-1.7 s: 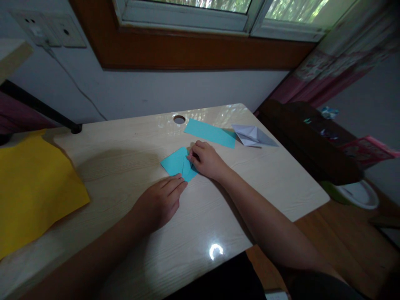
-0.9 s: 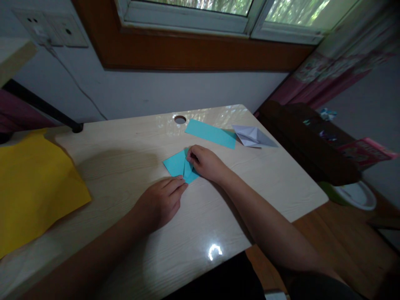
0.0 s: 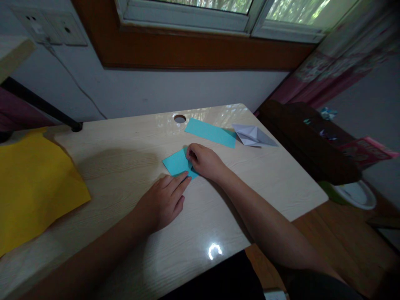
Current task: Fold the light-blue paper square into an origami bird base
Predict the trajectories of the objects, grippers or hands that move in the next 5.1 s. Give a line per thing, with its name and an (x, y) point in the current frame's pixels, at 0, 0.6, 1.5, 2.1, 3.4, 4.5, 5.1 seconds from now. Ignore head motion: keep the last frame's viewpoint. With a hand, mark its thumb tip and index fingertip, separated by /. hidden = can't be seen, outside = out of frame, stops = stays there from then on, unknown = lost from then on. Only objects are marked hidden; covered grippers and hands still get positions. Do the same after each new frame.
left hand: (182, 197)/(192, 180) (181, 195)/(190, 186) (181, 195)/(190, 180) (182, 196)/(188, 182) (182, 195)/(188, 181) (179, 198)/(185, 197) (173, 193)/(189, 187)
right hand: (193, 158)/(188, 157) (191, 157)/(189, 157) (191, 157)/(191, 157) (191, 157)/(192, 157) (189, 159)/(196, 156) stops

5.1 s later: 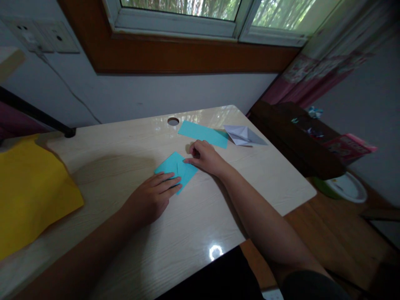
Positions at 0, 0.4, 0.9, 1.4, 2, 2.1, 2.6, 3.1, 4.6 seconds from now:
folded light-blue paper square: (176, 171) (173, 168) (173, 169) (170, 172) (172, 172) (172, 173) (167, 183) (163, 181) (160, 184)
left hand: (167, 194)/(183, 188) (172, 196)/(184, 187) (172, 202)/(183, 195) (149, 177)/(157, 164) (156, 179)/(162, 169) (156, 179)/(162, 170) (162, 183)/(162, 178) (158, 176)/(158, 173) (156, 175)/(152, 179)
right hand: (185, 161)/(192, 155) (179, 169)/(184, 163) (180, 163)/(181, 162) (176, 177)/(177, 166) (177, 176)/(177, 165) (176, 177)/(176, 166) (174, 185)/(173, 177) (170, 193)/(170, 177) (172, 206)/(163, 180)

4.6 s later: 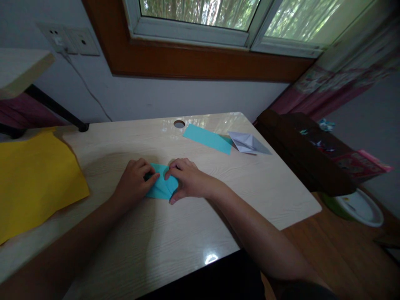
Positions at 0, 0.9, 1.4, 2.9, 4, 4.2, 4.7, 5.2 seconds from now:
folded light-blue paper square: (162, 182) (158, 178) (155, 179) (153, 178) (153, 179) (153, 179) (153, 179) (158, 172)
left hand: (159, 174)/(155, 178) (151, 170)/(153, 169) (152, 168)/(149, 169) (145, 166)/(143, 169) (149, 167)/(147, 168) (148, 167)/(147, 168) (146, 166)/(147, 166) (148, 168)/(151, 161)
right hand: (171, 205)/(165, 179) (163, 195)/(159, 179) (161, 197)/(157, 182) (159, 200)/(152, 186) (158, 201)/(151, 186) (158, 200)/(151, 186) (158, 200)/(150, 186) (162, 193)/(155, 177)

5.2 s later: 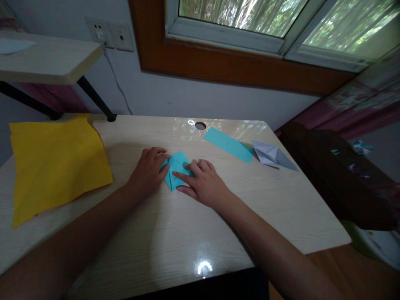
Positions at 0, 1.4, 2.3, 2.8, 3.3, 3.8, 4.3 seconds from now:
folded light-blue paper square: (177, 171) (189, 176) stops
left hand: (168, 165)/(171, 158) (183, 185)/(188, 172) (182, 185)/(187, 171) (182, 185)/(188, 175) (182, 185)/(188, 175) stops
right hand: (179, 192)/(174, 175) (193, 168)/(193, 170) (190, 166)/(190, 169) (189, 166)/(191, 168) (194, 166)/(195, 168) (191, 165)/(193, 167) (190, 165)/(192, 166)

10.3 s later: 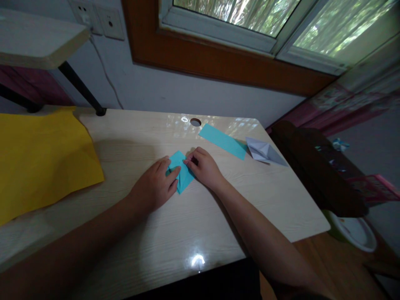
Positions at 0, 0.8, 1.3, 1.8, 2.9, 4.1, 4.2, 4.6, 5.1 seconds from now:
left hand: (176, 180)/(181, 168) (176, 180)/(183, 167) (176, 180)/(183, 168) (176, 180)/(183, 168) (177, 181)/(183, 169) (174, 170)/(176, 160) (174, 167)/(175, 158) (173, 165)/(175, 157) (173, 163)/(174, 158)
right hand: (186, 160)/(188, 163) (186, 160)/(188, 162) (186, 160)/(188, 160) (189, 163)/(193, 157) (180, 189)/(191, 175) (178, 194)/(182, 179) (178, 194)/(183, 179) (177, 194)/(183, 180) (175, 188)/(183, 179)

